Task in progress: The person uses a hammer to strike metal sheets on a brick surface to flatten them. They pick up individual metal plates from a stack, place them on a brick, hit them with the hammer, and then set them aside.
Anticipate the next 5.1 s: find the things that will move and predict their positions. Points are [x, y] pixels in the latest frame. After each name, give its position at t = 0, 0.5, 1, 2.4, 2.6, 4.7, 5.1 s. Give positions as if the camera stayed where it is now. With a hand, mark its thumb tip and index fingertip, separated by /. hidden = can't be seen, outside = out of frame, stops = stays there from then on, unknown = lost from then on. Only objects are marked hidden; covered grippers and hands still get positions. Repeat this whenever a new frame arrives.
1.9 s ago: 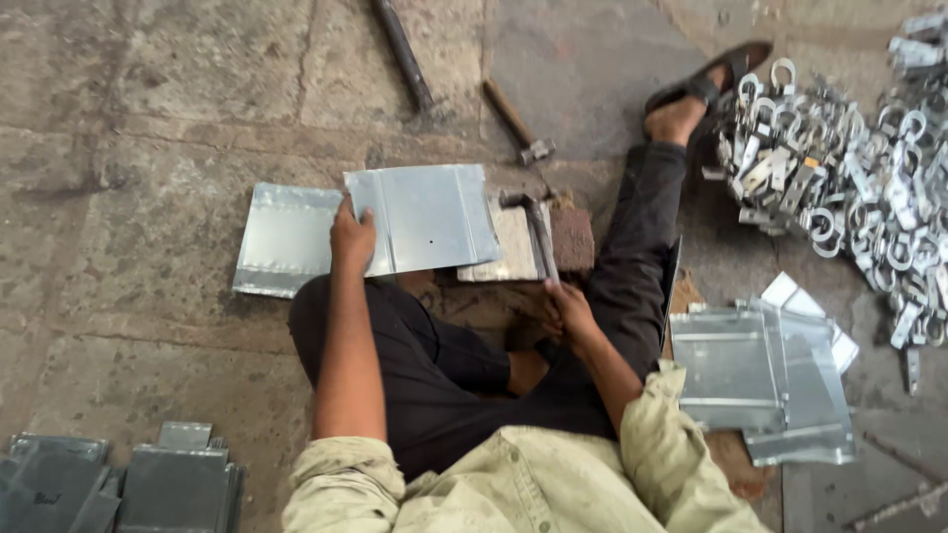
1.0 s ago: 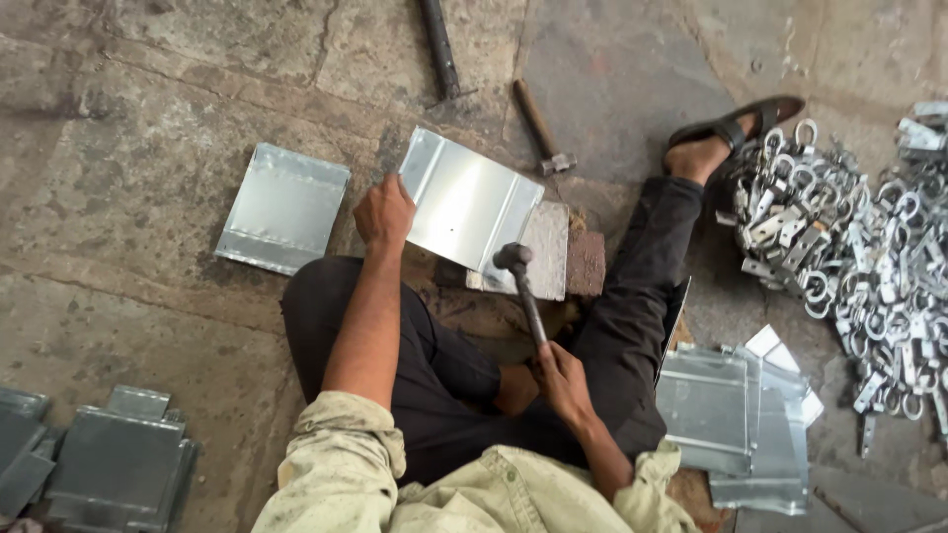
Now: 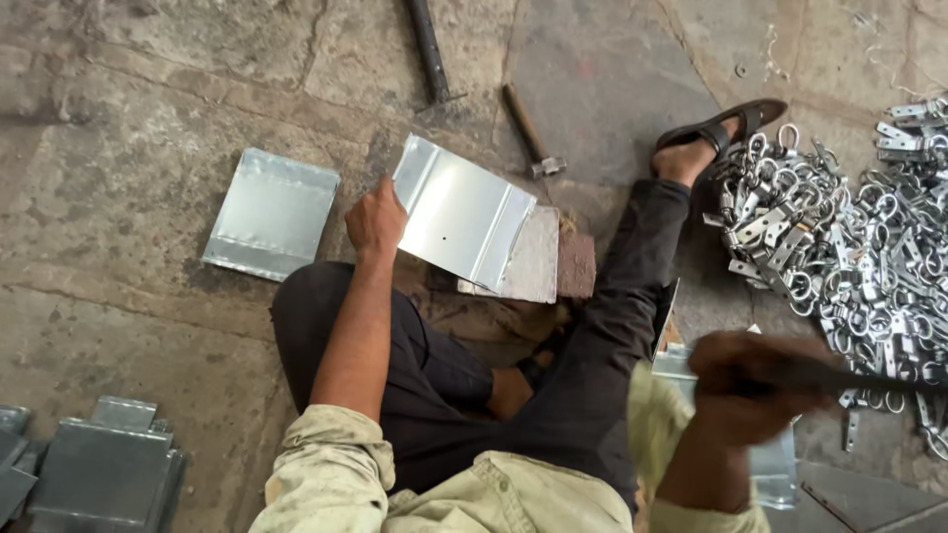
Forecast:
ball-peen hammer with dark handle: [859, 381] [618, 257] [546, 280] [557, 270] [631, 241] [679, 230] [613, 293]
right hand: [784, 390]/[739, 361] [616, 320]/[600, 337] [595, 337]/[590, 331] [582, 301]/[577, 302] [615, 301]/[614, 305] [670, 322]/[656, 333] [589, 338]/[587, 334]

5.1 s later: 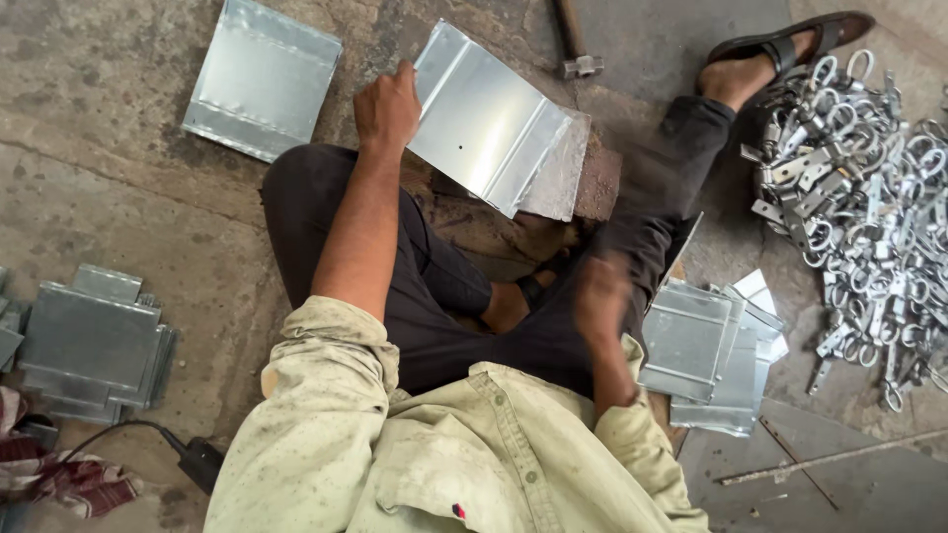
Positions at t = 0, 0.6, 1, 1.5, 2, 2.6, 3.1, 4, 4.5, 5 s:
ball-peen hammer with dark handle: [634, 222] [826, 376] [733, 169] [551, 230] [803, 394] [886, 458] [769, 215] [805, 437] [590, 234] [559, 234]
left hand: [409, 81]/[404, 74] [409, 77]/[403, 73] [408, 79]/[402, 75] [407, 77]/[401, 72] [408, 77]/[402, 72] [408, 74]/[403, 72] [402, 82]/[398, 66] [403, 77]/[397, 49] [387, 80]/[382, 67] [398, 87]/[390, 83]
right hand: [600, 266]/[597, 261] [716, 329]/[695, 294] [694, 293]/[675, 294] [571, 289]/[568, 292] [689, 346]/[683, 308] [775, 400]/[744, 341] [693, 332]/[677, 316] [681, 376]/[650, 340] [578, 303]/[563, 316] [562, 293]/[545, 309]

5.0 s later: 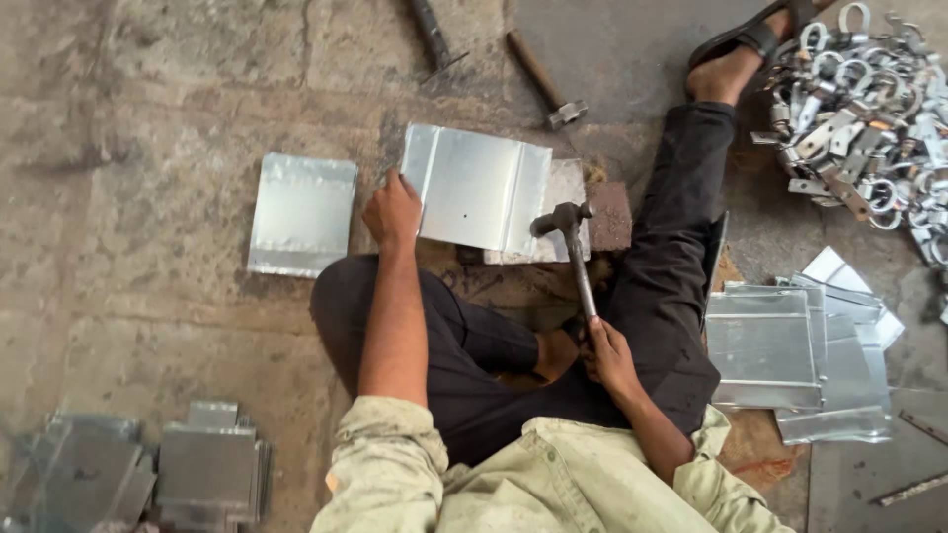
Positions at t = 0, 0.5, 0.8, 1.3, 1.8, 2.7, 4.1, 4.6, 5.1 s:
ribbed metal sheet with small hole: [472, 188] [469, 198] [472, 199] [481, 194] [515, 210] [475, 163] [471, 152] [470, 158] [467, 161]
ball-peen hammer with dark handle: [578, 266] [584, 266] [581, 268] [606, 256] [591, 264] [569, 260] hidden [929, 350] [846, 148]
left hand: [403, 180]/[396, 178] [403, 185]/[395, 194] [411, 178]/[401, 184] [419, 211]/[414, 214] [491, 255]/[472, 261] [444, 166]/[408, 166] [441, 157]/[407, 159] [436, 159]/[397, 161] [437, 167]/[405, 169]
right hand: [596, 321]/[585, 340] [586, 314]/[579, 323] [576, 317]/[574, 315] [581, 311]/[590, 308] [575, 319]/[588, 311] [575, 300]/[572, 316] [662, 302]/[643, 298] [912, 369]/[849, 309] [753, 265]/[717, 280]

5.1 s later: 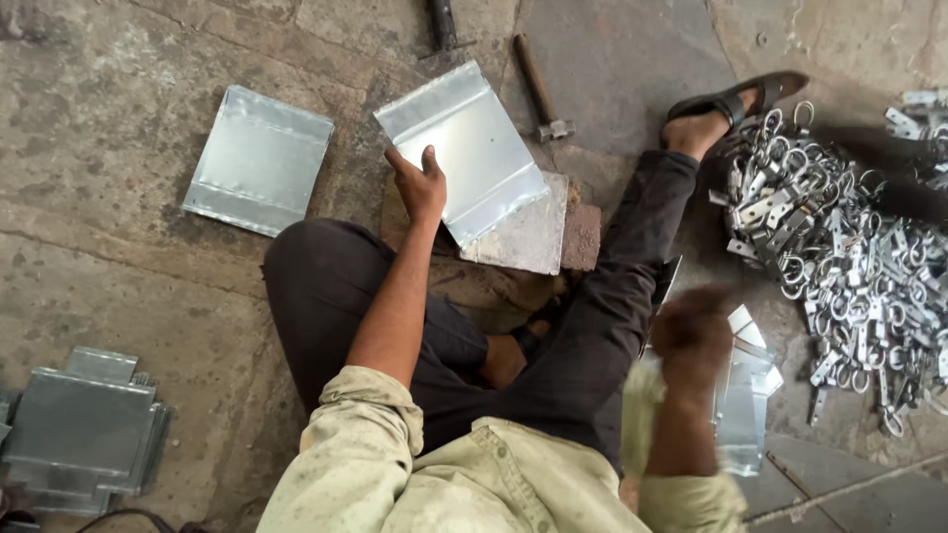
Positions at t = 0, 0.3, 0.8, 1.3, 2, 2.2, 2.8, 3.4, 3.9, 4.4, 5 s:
ribbed metal sheet with small hole: [461, 152] [462, 151] [460, 155] [459, 165] [456, 155] [455, 159] [451, 164] [464, 193] [468, 204] [463, 207] [466, 196]
ball-peen hammer with dark handle: [815, 222] [841, 272] [887, 359] [748, 210] [716, 185] [591, 227] [559, 266] [563, 266] [788, 284] [653, 184] [730, 230]
left hand: [430, 151]/[394, 145] [430, 146]/[387, 143] [429, 150]/[387, 147] [426, 154]/[381, 150] [422, 153]/[384, 150] [419, 154]/[380, 152] [419, 172]/[379, 167] [426, 169]/[385, 160] [447, 184]/[384, 155] [441, 184]/[377, 156] [445, 180]/[385, 154]
right hand: [717, 308]/[681, 316] [672, 309]/[652, 279] [818, 357]/[779, 311] [689, 307]/[672, 293] [664, 257]/[639, 268] [596, 261]/[585, 268] [555, 302]/[553, 316] [562, 306]/[552, 320] [693, 327]/[664, 304] [628, 243]/[610, 257] [670, 284]/[640, 287]

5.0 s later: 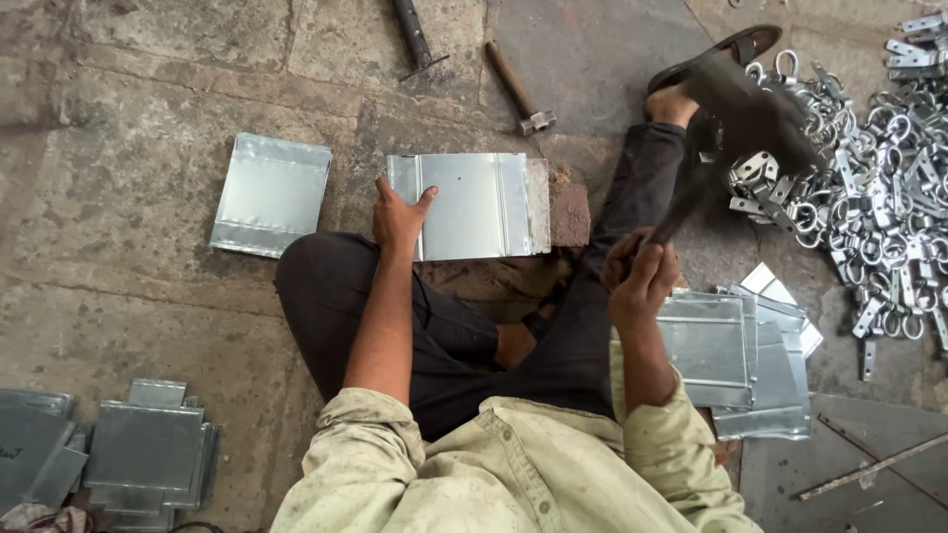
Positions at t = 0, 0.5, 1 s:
ball-peen hammer with dark handle: [699, 185] [653, 158] [604, 181]
left hand: [437, 194]/[380, 181] [439, 200]/[382, 182] [449, 213]/[380, 180]
right hand: [651, 249]/[625, 257] [637, 238]/[619, 253] [609, 242]/[600, 254]

